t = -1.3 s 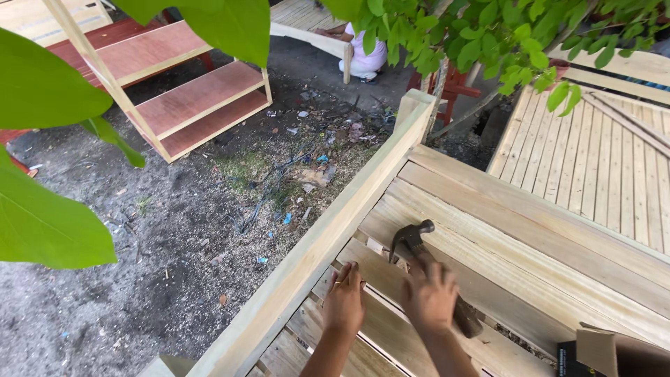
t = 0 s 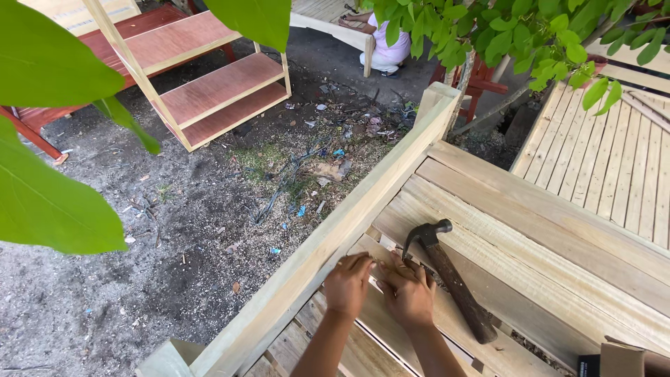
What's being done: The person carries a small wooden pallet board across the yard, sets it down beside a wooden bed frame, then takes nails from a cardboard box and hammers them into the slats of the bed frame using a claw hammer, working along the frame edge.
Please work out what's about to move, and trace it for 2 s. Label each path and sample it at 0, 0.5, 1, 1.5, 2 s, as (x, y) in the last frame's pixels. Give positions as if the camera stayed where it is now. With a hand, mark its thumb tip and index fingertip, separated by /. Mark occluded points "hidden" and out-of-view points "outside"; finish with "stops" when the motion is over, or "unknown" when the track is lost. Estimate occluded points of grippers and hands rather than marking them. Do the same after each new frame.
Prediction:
claw hammer with dark wooden handle: (448, 272) (448, 272) (448, 272) (443, 275) (406, 283)
left hand: (369, 264)/(368, 260) (358, 245)/(355, 247) (353, 248)/(350, 249) (357, 250)/(354, 250) (360, 251)/(358, 248)
right hand: (382, 285)/(380, 265) (376, 288)/(376, 266) (374, 291)/(374, 269) (432, 275)/(454, 262) (393, 276)/(403, 282)

